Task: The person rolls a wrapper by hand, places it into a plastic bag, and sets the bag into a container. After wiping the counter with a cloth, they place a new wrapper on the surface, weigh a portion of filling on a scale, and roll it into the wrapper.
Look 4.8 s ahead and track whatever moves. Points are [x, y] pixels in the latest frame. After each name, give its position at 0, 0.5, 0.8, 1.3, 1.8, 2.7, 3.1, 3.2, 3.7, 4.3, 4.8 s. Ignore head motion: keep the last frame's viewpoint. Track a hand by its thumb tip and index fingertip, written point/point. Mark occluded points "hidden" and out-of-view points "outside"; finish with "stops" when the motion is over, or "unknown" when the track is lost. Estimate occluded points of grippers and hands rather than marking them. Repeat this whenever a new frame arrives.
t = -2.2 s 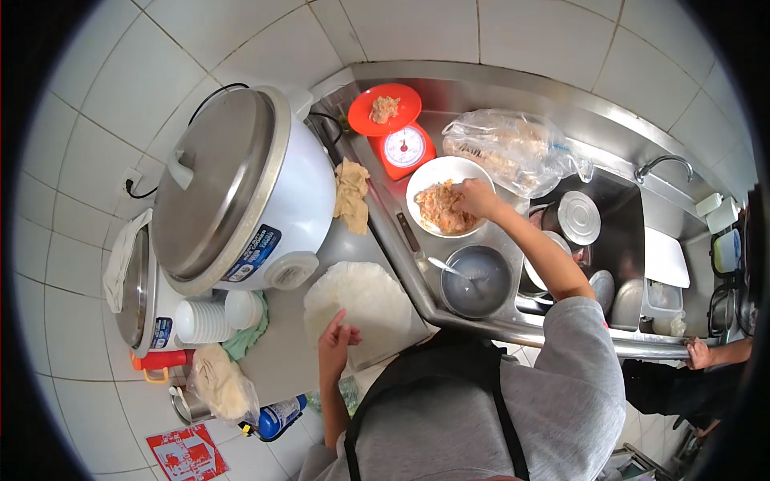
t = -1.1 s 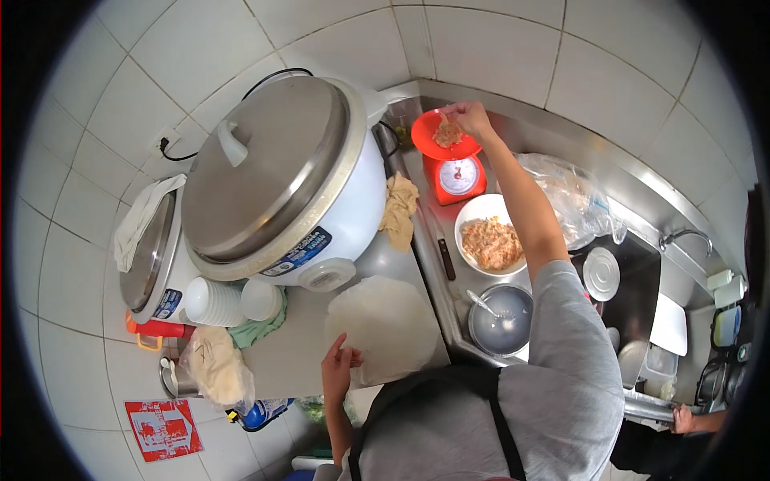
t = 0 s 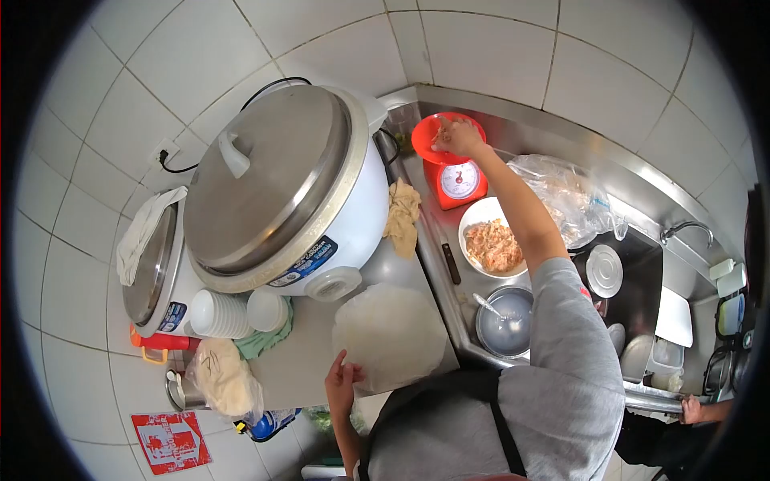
portion of minced meat filling: [442, 141] [443, 140] [450, 138] [450, 138] [450, 138] [445, 139] [442, 137] [441, 139] [445, 143] [427, 148] [426, 151]
left hand: [349, 364]/[344, 351] [347, 362]/[343, 350] [351, 358]/[346, 344] [373, 349]/[369, 334] [371, 351]/[367, 337] [353, 367]/[348, 355] [351, 369]/[346, 356] [349, 371]/[345, 358] [349, 374]/[345, 361] [353, 378]/[347, 366] [353, 379]/[347, 366]
right hand: [438, 148]/[441, 117] [444, 141]/[440, 121] [490, 197]/[490, 192] [494, 231]/[493, 227] [499, 228]/[496, 229] [431, 137]/[443, 132] [434, 135]/[443, 133] [434, 135]/[442, 128] [441, 145]/[447, 138] [418, 155]/[424, 145] [420, 159]/[423, 150]

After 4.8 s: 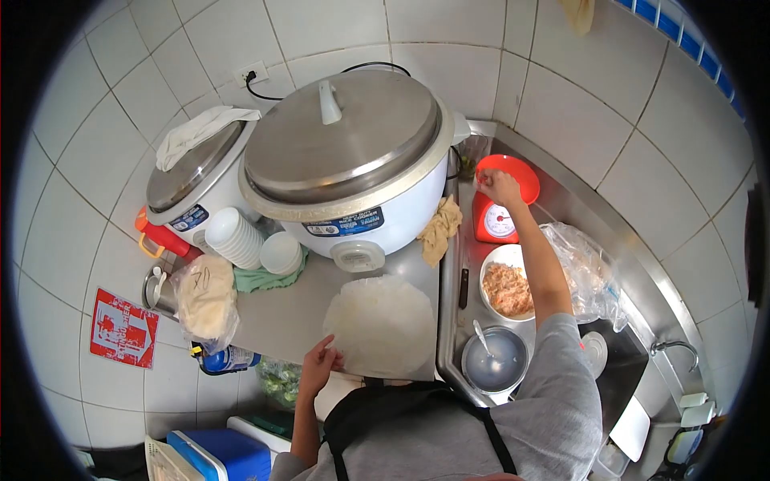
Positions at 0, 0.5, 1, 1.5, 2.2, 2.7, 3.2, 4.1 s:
portion of minced meat filling: [486, 182] [477, 213] [375, 331] [384, 335] stops
left hand: [333, 349]/[332, 336] [330, 348]/[330, 335] [369, 343]/[370, 313] [376, 343]/[379, 312] [379, 348]/[387, 324] [385, 349]/[388, 325] [384, 349]/[390, 329] [371, 351]/[377, 326]
right hand: [478, 186]/[484, 180] [472, 201]/[465, 203] [376, 341]/[372, 319] [386, 349]/[384, 322] [395, 350]/[388, 327] [388, 347]/[388, 327] [392, 351]/[392, 334] [392, 351]/[399, 325]

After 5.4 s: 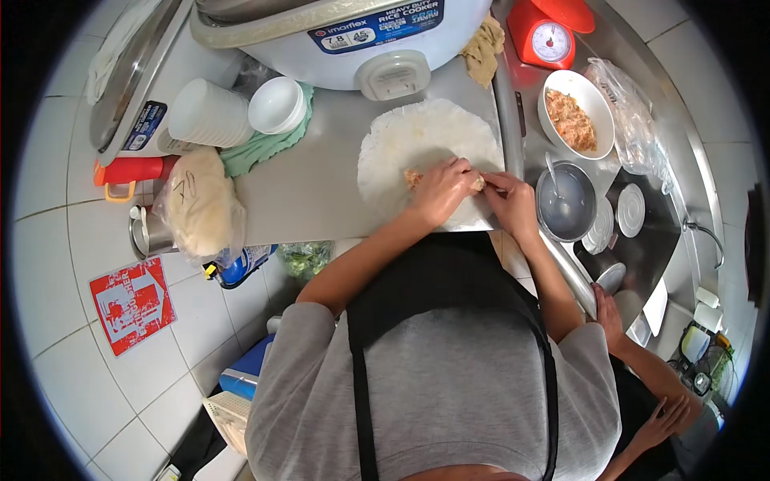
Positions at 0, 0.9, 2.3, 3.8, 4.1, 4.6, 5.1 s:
portion of minced meat filling: [445, 182] [429, 183] [422, 188] [442, 184] stops
left hand: [475, 199]/[477, 171] [419, 197]/[424, 173] [420, 206]/[420, 173] [467, 199]/[465, 175] [471, 197]/[468, 175] [472, 196]/[470, 179] [442, 195]/[443, 173]
right hand: [490, 188]/[485, 173] [444, 192]/[442, 177] [435, 197]/[425, 175] [475, 192]/[471, 170] [488, 190]/[484, 171] [495, 191]/[485, 172] [454, 193]/[450, 174]

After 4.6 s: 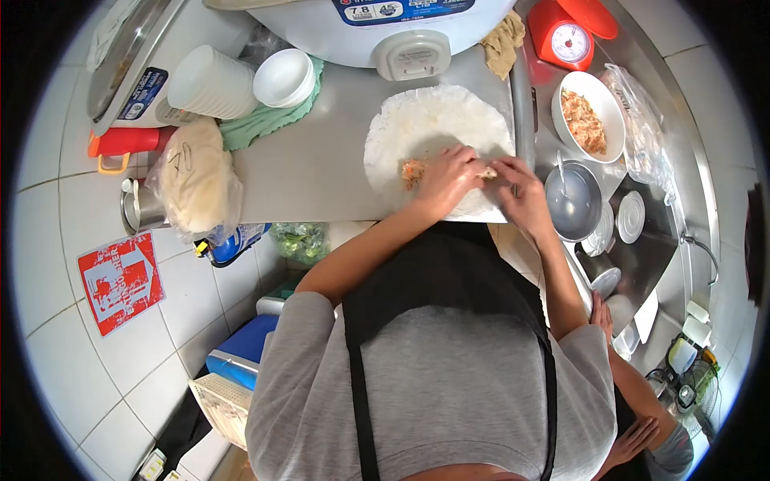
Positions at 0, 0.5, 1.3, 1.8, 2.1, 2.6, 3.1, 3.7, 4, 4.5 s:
portion of minced meat filling: [449, 173] [450, 172] [434, 171] [432, 172] [442, 171] [442, 171] [444, 174] [459, 174] [450, 175] [448, 172]
left hand: [481, 187]/[480, 169] [452, 183]/[454, 161] [423, 188]/[430, 165] [412, 181]/[413, 156] [406, 176]/[402, 165] [403, 188]/[392, 150] [437, 185]/[437, 164] [462, 191]/[464, 170] [475, 186]/[477, 165] [492, 184]/[488, 173]
right hand: [505, 184]/[497, 164] [464, 182]/[462, 162] [434, 184]/[434, 165] [424, 187]/[426, 164] [414, 186]/[415, 159] [414, 189]/[413, 154] [457, 185]/[456, 165] [485, 188]/[481, 162] [494, 188]/[487, 166] [510, 177]/[501, 163]

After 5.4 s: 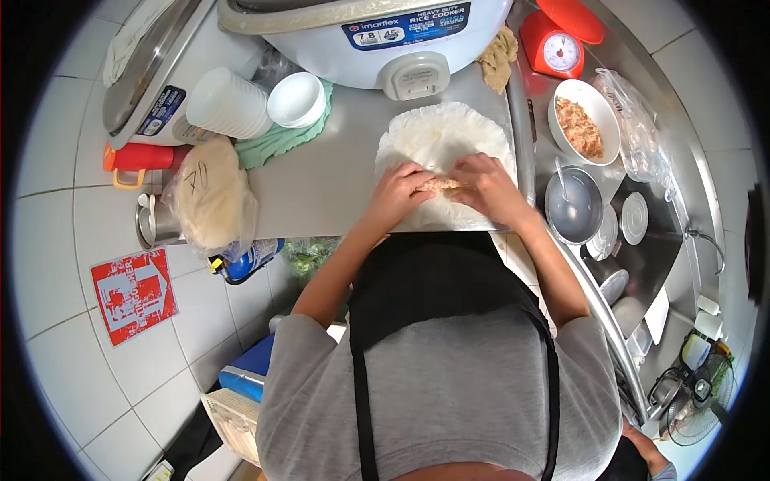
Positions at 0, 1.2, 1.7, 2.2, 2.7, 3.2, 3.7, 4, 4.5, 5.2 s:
left hand: [434, 195]/[433, 176] [407, 199]/[407, 168] [429, 200]/[431, 173] [460, 198]/[460, 177] [487, 196]/[486, 176] [439, 196]/[437, 176] [412, 197]/[413, 172] [415, 196]/[417, 175] [430, 200]/[430, 177] [422, 205]/[420, 174]
right hand: [456, 198]/[453, 175] [416, 193]/[411, 169] [467, 197]/[464, 174] [493, 198]/[488, 172] [503, 191]/[500, 175] [509, 189]/[507, 160] [440, 192]/[437, 176] [425, 190]/[423, 179] [475, 186]/[479, 164] [487, 198]/[485, 172]

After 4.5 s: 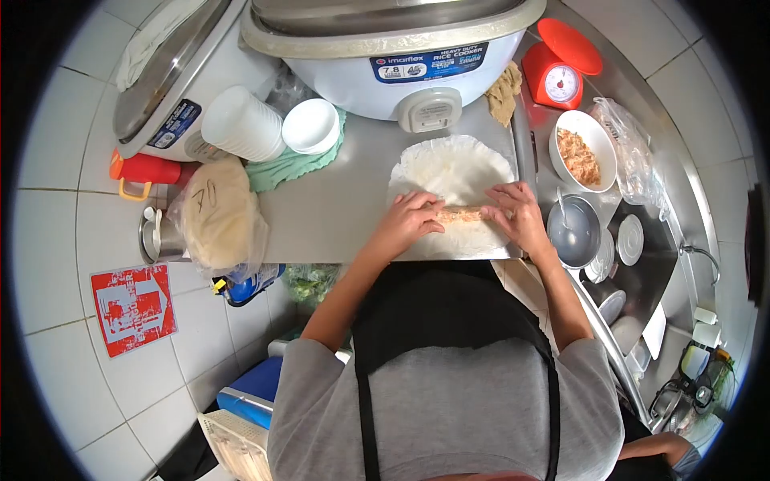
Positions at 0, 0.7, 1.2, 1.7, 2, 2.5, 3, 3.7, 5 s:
portion of minced meat filling: [456, 214] [457, 215] [462, 214] [456, 214] [455, 214] [455, 214] [455, 214] [457, 198] [462, 214]
round white spring roll wrapper: [452, 194] [452, 194] [452, 194] [452, 194] [453, 195] [452, 193] [454, 191] [451, 174] [455, 184]
left hand: [440, 230]/[440, 207] [432, 235]/[431, 204] [457, 230]/[458, 207] [424, 227]/[425, 204] [410, 219]/[400, 193] [423, 240]/[417, 216] [423, 228]/[418, 203] [447, 212]/[442, 186] [433, 200]/[425, 185]
right hand: [484, 216]/[487, 195] [494, 227]/[492, 202] [486, 225]/[482, 205] [497, 241]/[493, 221] [483, 258]/[478, 245] [477, 238]/[479, 229] [480, 224]/[483, 220] [482, 204]/[482, 184] [492, 187]/[499, 172]

